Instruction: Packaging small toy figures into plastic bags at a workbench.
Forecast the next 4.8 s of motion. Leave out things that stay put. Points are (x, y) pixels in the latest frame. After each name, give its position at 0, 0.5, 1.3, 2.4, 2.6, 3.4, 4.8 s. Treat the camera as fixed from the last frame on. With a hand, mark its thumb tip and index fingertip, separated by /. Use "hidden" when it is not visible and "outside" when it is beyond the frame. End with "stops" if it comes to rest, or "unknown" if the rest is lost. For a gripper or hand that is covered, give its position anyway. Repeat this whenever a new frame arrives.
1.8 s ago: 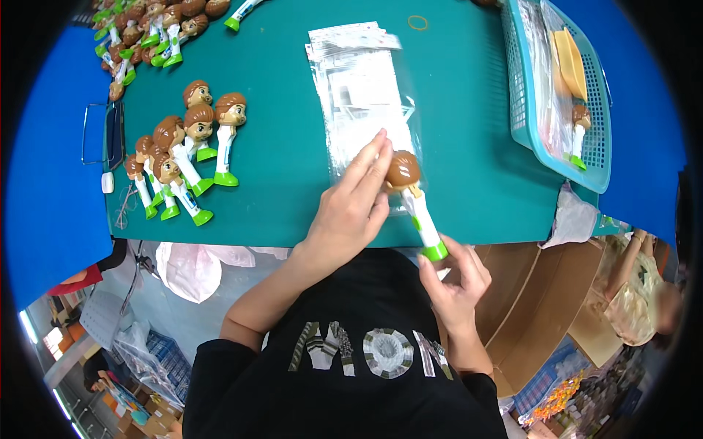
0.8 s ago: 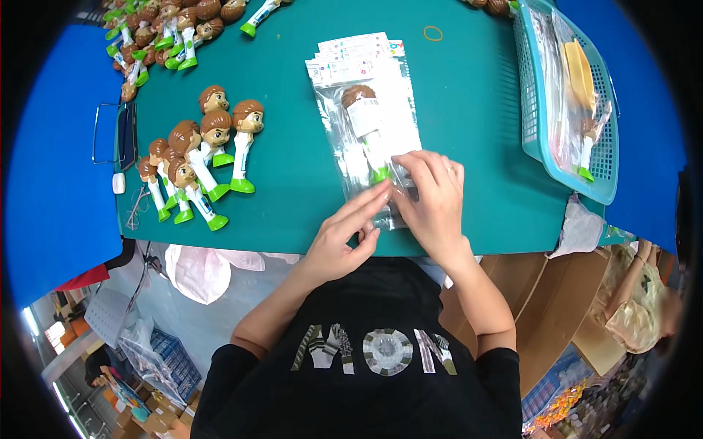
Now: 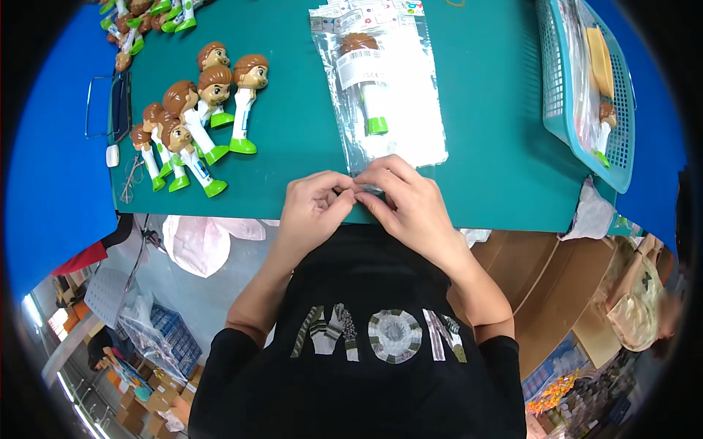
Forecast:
brown-haired toy figure with green base: (368, 85) (367, 83) (336, 76) (361, 76) (363, 79) (358, 76) (368, 80)
clear plastic bag with label: (365, 99) (364, 97) (339, 95) (359, 98) (361, 100) (356, 97) (365, 99)
left hand: (349, 191)/(353, 189) (350, 174)/(352, 180) (332, 161)/(331, 168) (341, 165)/(339, 173) (340, 165)/(340, 173) (337, 162)/(336, 170) (323, 163)/(320, 168)
right hand: (365, 196)/(363, 184) (362, 195)/(366, 187) (529, 263)/(529, 256) (375, 185)/(376, 174) (371, 197)/(370, 178) (375, 205)/(379, 184) (476, 211)/(476, 205)

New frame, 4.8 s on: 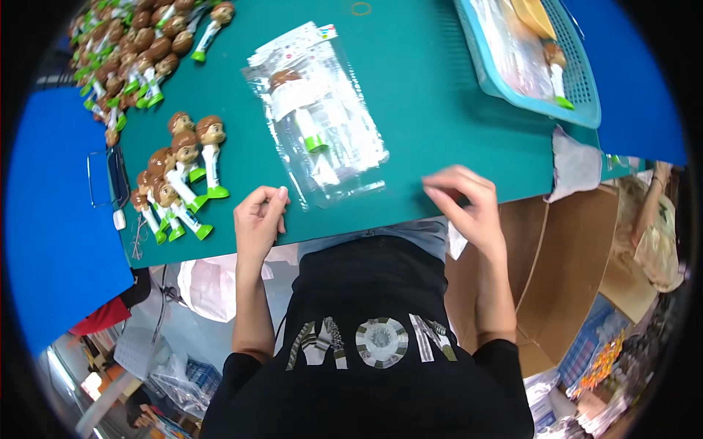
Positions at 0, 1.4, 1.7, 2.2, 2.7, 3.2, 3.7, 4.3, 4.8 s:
brown-haired toy figure with green base: (301, 112) (318, 143) (327, 155) (323, 162) (319, 168) (325, 161) (491, 154) hidden hidden
clear plastic bag with label: (303, 130) (316, 144) (325, 151) (320, 160) (315, 165) (322, 157) (490, 145) hidden hidden
brown-haired toy figure with green base: (211, 156) (211, 156) (211, 156) (211, 156) (211, 156) (211, 156) (211, 156) (212, 159) (321, 174)
left hand: (283, 194)/(282, 199) (295, 201)/(294, 201) (307, 206)/(305, 212) (307, 211)/(304, 221) (312, 215)/(304, 215) (323, 229)/(314, 200) (301, 207)/(302, 194) (222, 173)/(204, 159) (327, 198)/(320, 169)
right hand: (431, 197)/(429, 191) (361, 177)/(362, 181) (364, 189)/(369, 196) (364, 190)/(373, 199) (353, 194)/(364, 198) (361, 198)/(362, 177) (523, 196)/(527, 194) (548, 230)/(549, 232) (363, 208)/(348, 195)

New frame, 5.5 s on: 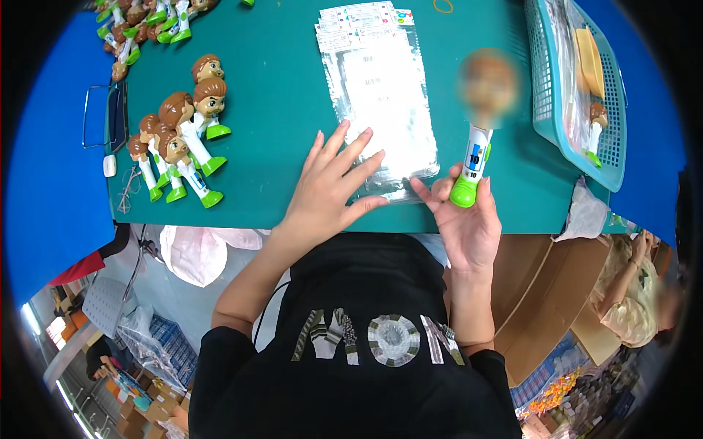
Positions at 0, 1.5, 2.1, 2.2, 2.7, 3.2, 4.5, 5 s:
brown-haired toy figure with green base: (480, 132) (453, 90) (438, 218) (437, 228) (424, 175) (407, 130) (411, 101) (407, 94)
clear plastic bag with label: (376, 110) (380, 103) (406, 109) (421, 114) (421, 117) (401, 110) (409, 110) (398, 105)
left hand: (381, 191)/(379, 161) (372, 190)/(379, 162) (392, 188)/(414, 139) (393, 192)/(419, 141) (407, 202)/(429, 156) (393, 205)/(405, 157) (384, 189)/(393, 156) (378, 194)/(390, 159)
right hand: (489, 179)/(454, 168) (464, 141)/(428, 127) (442, 266)/(462, 250) (445, 271)/(463, 255) (414, 235)/(439, 204) (406, 186)/(427, 150) (428, 186)/(443, 172) (412, 148)/(426, 117)

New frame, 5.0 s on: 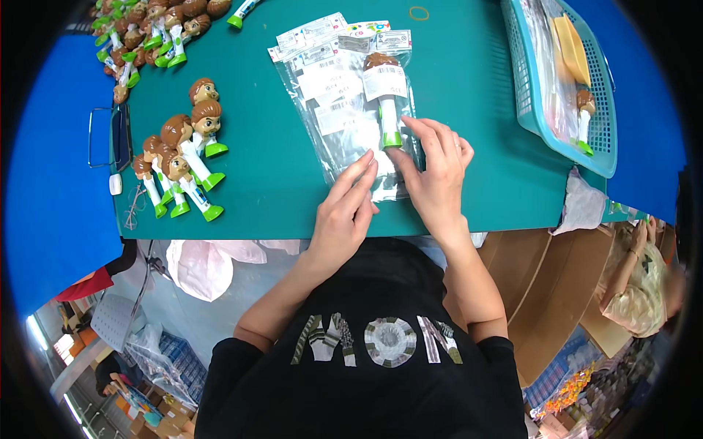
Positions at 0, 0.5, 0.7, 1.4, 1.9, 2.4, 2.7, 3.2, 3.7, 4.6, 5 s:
left hand: (368, 199)/(376, 165) (353, 205)/(355, 199) (353, 206)/(355, 198) (358, 179)/(358, 181) (349, 167)/(352, 172) (350, 167)/(353, 171) (350, 167)/(353, 170) (351, 167)/(354, 171) (346, 164)/(348, 168) (347, 163)/(348, 167) (340, 177)/(342, 181)
right hand: (397, 153)/(407, 121) (371, 202)/(369, 189) (363, 200)/(364, 190) (366, 202)/(368, 194) (364, 198)/(363, 185) (360, 193)/(359, 184) (365, 189)/(364, 181) (362, 191)/(363, 181) (374, 192)/(371, 181) (438, 223)/(438, 223) (479, 221)/(477, 220)

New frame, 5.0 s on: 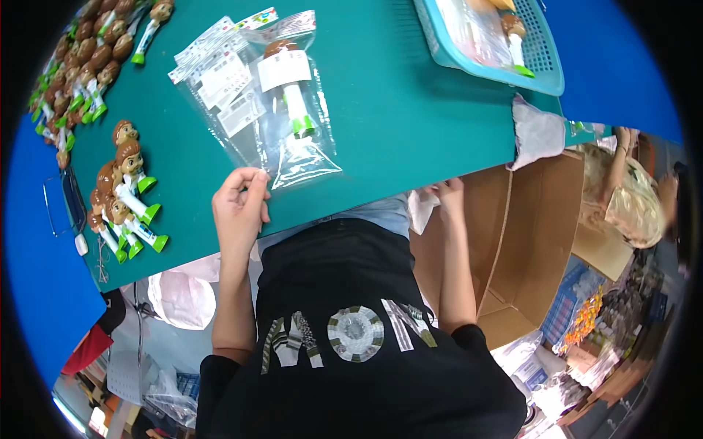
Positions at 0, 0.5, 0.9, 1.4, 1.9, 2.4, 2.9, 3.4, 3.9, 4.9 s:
brown-haired toy figure with green base: (292, 89) (293, 93) (299, 91) (295, 99) (286, 101) (288, 106) (283, 106) (282, 110) (283, 112) (278, 116)
clear plastic bag with label: (292, 103) (292, 107) (297, 106) (296, 109) (288, 111) (288, 115) (286, 117) (285, 121) (285, 123) (281, 125)
left hand: (262, 174)/(266, 178) (241, 182)/(239, 180) (262, 175)/(278, 160) (282, 188)/(291, 182) (282, 193)/(290, 183) (269, 194)/(271, 189) (275, 194)/(272, 188) (264, 211)/(262, 204) (264, 210)/(263, 204) (263, 211)/(258, 209)
right hand: (434, 178)/(432, 178) (434, 204)/(432, 203) (353, 149)/(339, 145) (349, 157)/(345, 145) (361, 129)/(342, 122) (350, 160)/(343, 158) (342, 178)/(329, 171) (329, 202)/(324, 191) (336, 196)/(339, 192) (342, 178)/(325, 180)

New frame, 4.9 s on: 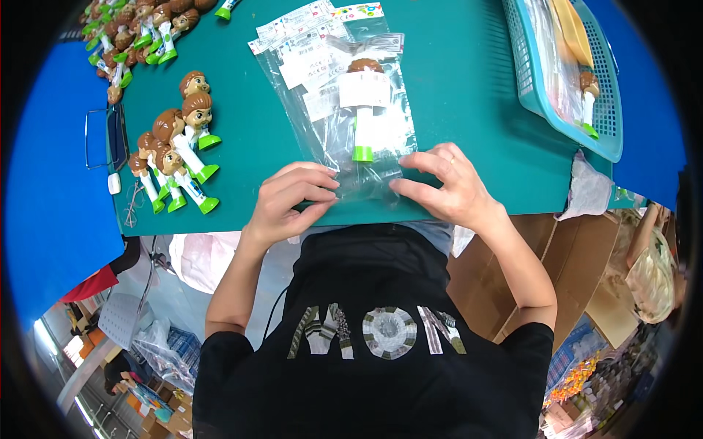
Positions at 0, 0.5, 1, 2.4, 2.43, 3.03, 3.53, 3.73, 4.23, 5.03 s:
brown-haired toy figure with green base: (365, 111) (363, 112) (368, 111) (378, 146) (381, 146) (381, 153) (383, 156) (381, 156) stops
clear plastic bag with label: (366, 121) (364, 122) (371, 125) (378, 146) (380, 147) (381, 150) (383, 151) (381, 150) stops
left hand: (328, 200)/(326, 198) (323, 202)/(323, 198) (340, 201)/(341, 187) (343, 218)/(344, 214) (344, 222)/(344, 217) (350, 217)/(345, 218) (351, 207)/(345, 214) (354, 208)/(346, 214) (355, 206)/(343, 212) (358, 203)/(352, 203)
right hand: (415, 188)/(401, 187) (406, 192)/(396, 190) (415, 186)/(418, 183) (410, 216)/(411, 212) (409, 218)/(410, 215) (415, 214)/(414, 214) (419, 207)/(419, 211) (419, 207)/(418, 212) (413, 206)/(421, 207) (403, 214)/(412, 187)

